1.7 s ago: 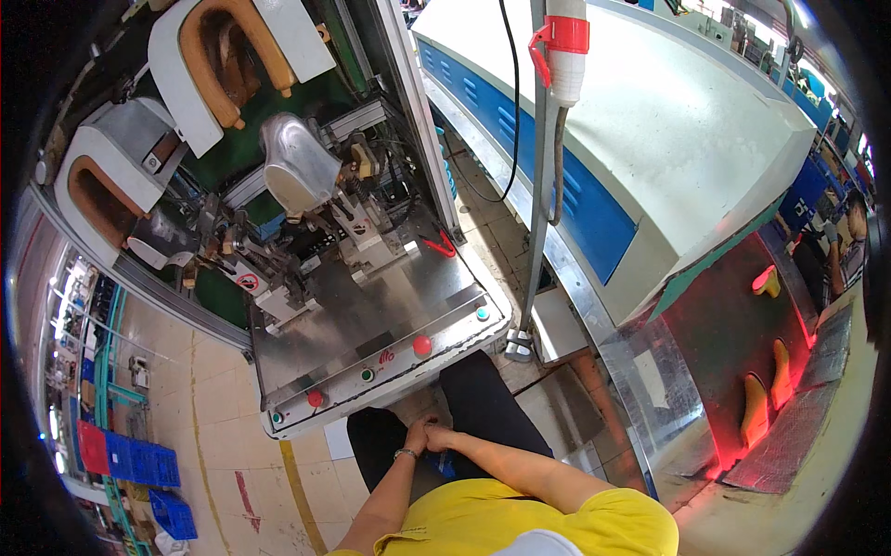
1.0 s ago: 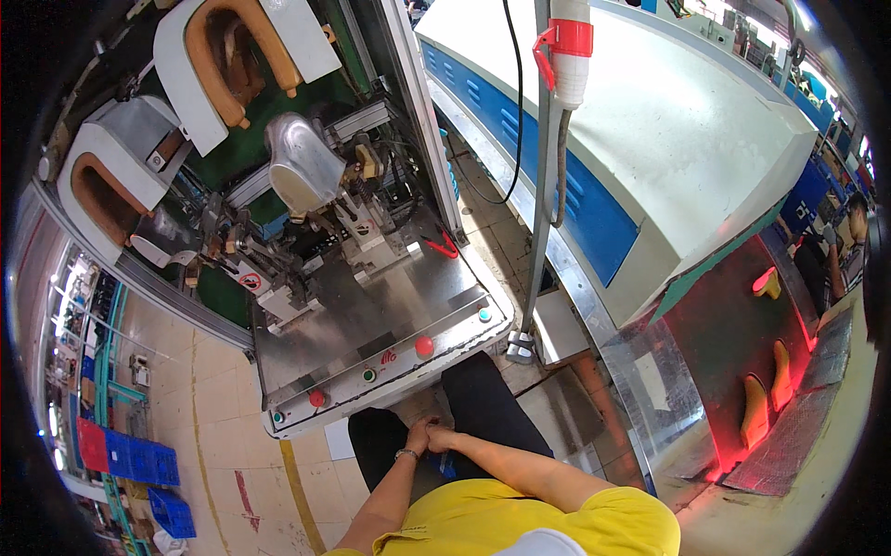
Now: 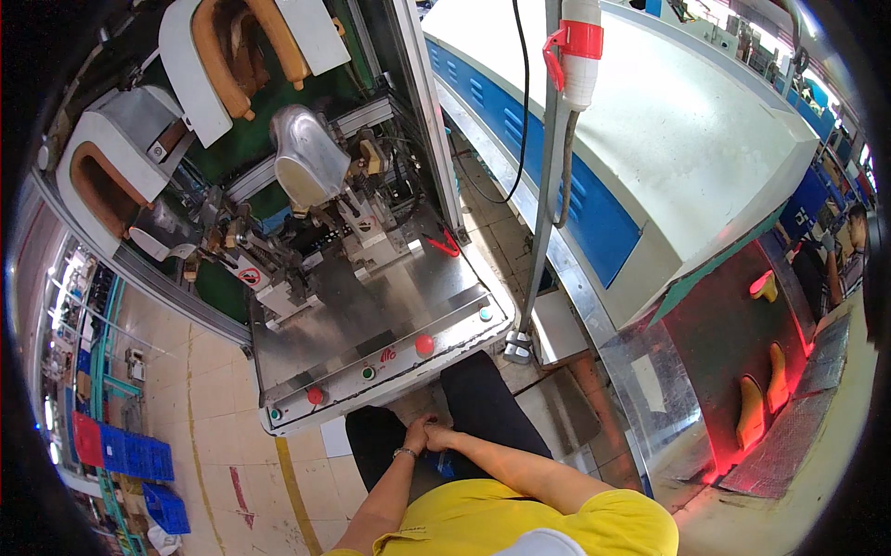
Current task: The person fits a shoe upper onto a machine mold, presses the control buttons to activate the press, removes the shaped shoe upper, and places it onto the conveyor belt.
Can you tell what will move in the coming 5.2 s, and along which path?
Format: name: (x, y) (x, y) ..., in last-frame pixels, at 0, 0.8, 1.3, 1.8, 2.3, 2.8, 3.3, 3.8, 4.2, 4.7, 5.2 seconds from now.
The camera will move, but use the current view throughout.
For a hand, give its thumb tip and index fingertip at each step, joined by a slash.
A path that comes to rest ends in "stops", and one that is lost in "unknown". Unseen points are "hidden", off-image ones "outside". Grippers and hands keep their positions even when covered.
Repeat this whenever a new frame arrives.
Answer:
brown leather boot upper: hidden hidden hidden hidden hidden hidden (706, 373) (706, 373) (706, 373) (706, 373) (710, 355)
left hand: (427, 428)/(436, 416) (431, 430)/(438, 417) (432, 427)/(436, 417) (428, 426)/(435, 418) (431, 430)/(432, 420) (437, 428)/(436, 419) (440, 430)/(440, 421) (424, 426)/(424, 417) outside outside (555, 426)/(592, 425)
right hand: (425, 443)/(417, 443) (424, 443)/(415, 442) (425, 443)/(416, 442) (429, 440)/(424, 437) (429, 444)/(424, 436) (432, 439)/(426, 427) (432, 439)/(427, 420) (455, 437)/(446, 426) (558, 406)/(557, 395) (602, 378)/(605, 365) (711, 357)/(703, 361)

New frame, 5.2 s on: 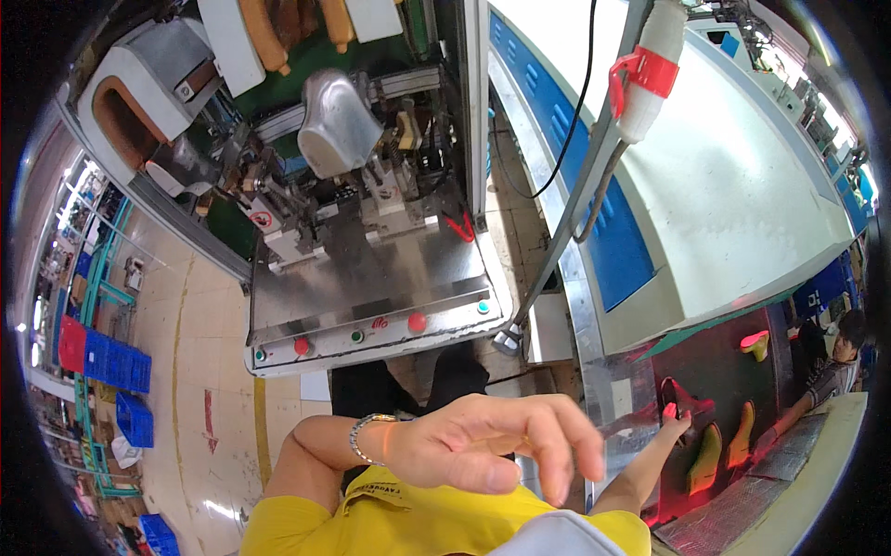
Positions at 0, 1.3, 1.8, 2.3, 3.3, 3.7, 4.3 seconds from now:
brown leather boot upper: (686, 409) hidden (665, 343) (243, 331) (266, 219) (303, 140) (284, 168)
left hand: (507, 483)/(541, 488) (492, 471)/(492, 458) (463, 395)/(459, 391) (357, 286)/(408, 276) (306, 163)/(313, 143) (315, 109)/(318, 98) (335, 173)/(341, 165)
right hand: (688, 409)/(679, 409) (746, 412)/(737, 404) (730, 369)/(717, 347) (476, 285)/(422, 262) (405, 150)/(403, 142) (399, 100)/(400, 95) (417, 180)/(398, 180)

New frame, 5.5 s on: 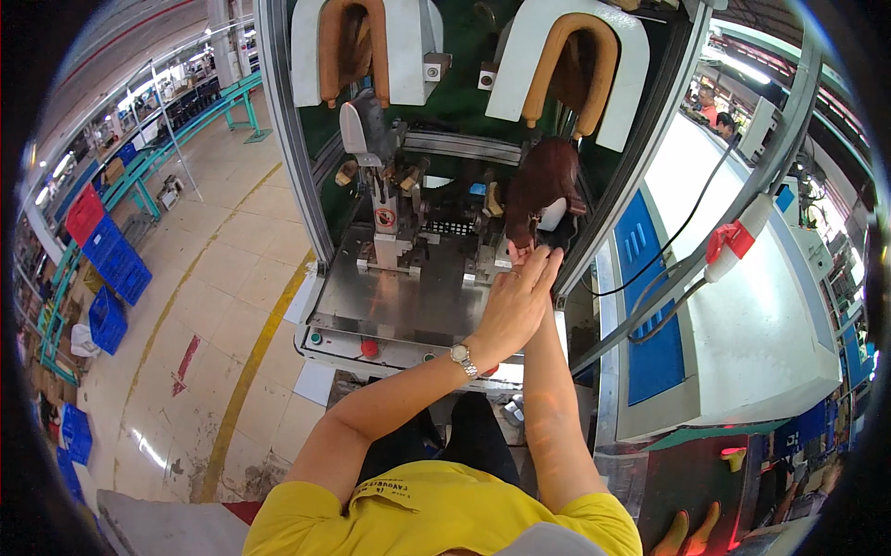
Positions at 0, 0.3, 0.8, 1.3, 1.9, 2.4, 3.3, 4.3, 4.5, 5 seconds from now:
left hand: (543, 293)/(557, 252) (536, 293)/(550, 258) (532, 291)/(547, 258) (463, 408)/(470, 397) (447, 442)/(450, 433) (446, 442)/(449, 435) (447, 443)/(450, 435) (448, 440)/(452, 432) (442, 449)/(447, 440) (446, 452)/(450, 441)
right hand: (539, 249)/(531, 240) (542, 244)/(534, 237) (531, 247)/(526, 243) (552, 354)/(569, 345) (553, 367)/(566, 361) (561, 369)/(568, 365) (561, 368)/(569, 364) stops

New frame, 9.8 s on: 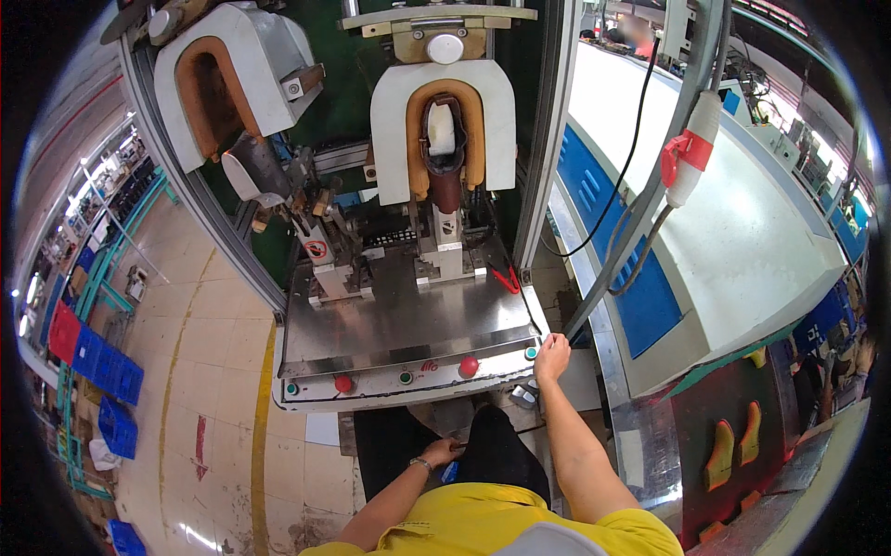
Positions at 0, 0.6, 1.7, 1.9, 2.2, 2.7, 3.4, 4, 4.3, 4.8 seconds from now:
brown leather boot upper: (443, 152) (443, 152) (443, 152) (462, 185) (542, 273) (563, 429) (669, 446) (758, 372) stops
left hand: (459, 454)/(458, 444) (462, 454)/(459, 443) (471, 444)/(473, 442) (458, 409)/(466, 399) (422, 369)/(437, 334) (552, 404)/(556, 393) (525, 435)/(530, 432) (468, 408)/(473, 409) (405, 383)/(415, 392) (374, 378)/(380, 384)
right hand: (551, 337)/(552, 339) (551, 336)/(552, 338) (508, 211)/(514, 182) (505, 140)/(494, 127) (632, 170)/(624, 148) (628, 426)/(642, 387) (712, 443)/(708, 435) (704, 434)/(706, 432) (696, 490)/(702, 489) (731, 492)/(724, 493)

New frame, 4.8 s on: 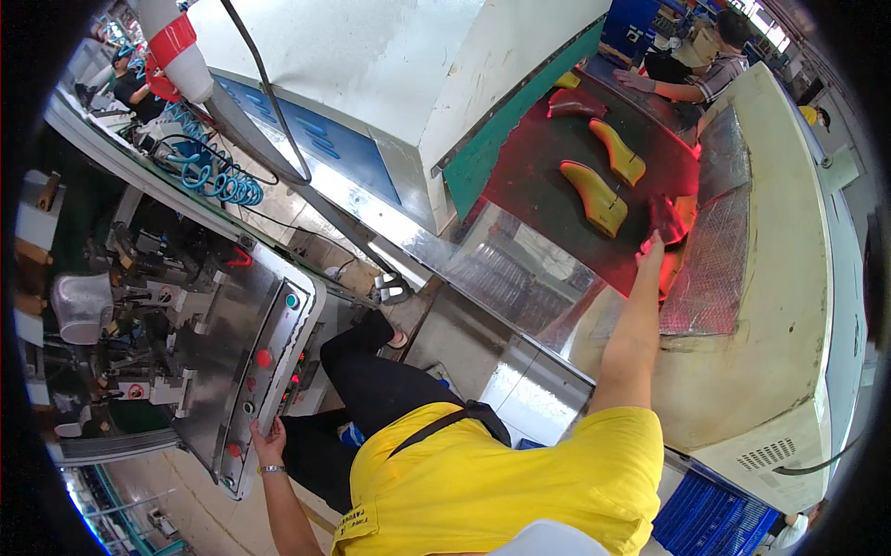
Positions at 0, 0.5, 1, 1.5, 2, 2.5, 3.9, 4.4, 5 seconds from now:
brown leather boot upper: (665, 220) (587, 229) (133, 480) (127, 510) (117, 484) (80, 422) (80, 399) (80, 390) (81, 386)
left hand: (253, 418)/(263, 416) (285, 397)/(304, 392) (225, 400)/(240, 357) (175, 494)/(150, 444) (110, 476)/(108, 470) (69, 422)/(68, 419) (112, 401)/(116, 385) (113, 393)/(118, 387) (115, 390)/(120, 387)
right hand: (655, 228)/(649, 232) (713, 292)/(665, 243) (370, 418)/(364, 418) (163, 397)/(159, 387) (104, 400)/(106, 405) (66, 378)/(64, 379) (113, 373)/(119, 384) (115, 365)/(121, 373) (119, 360)/(125, 367)

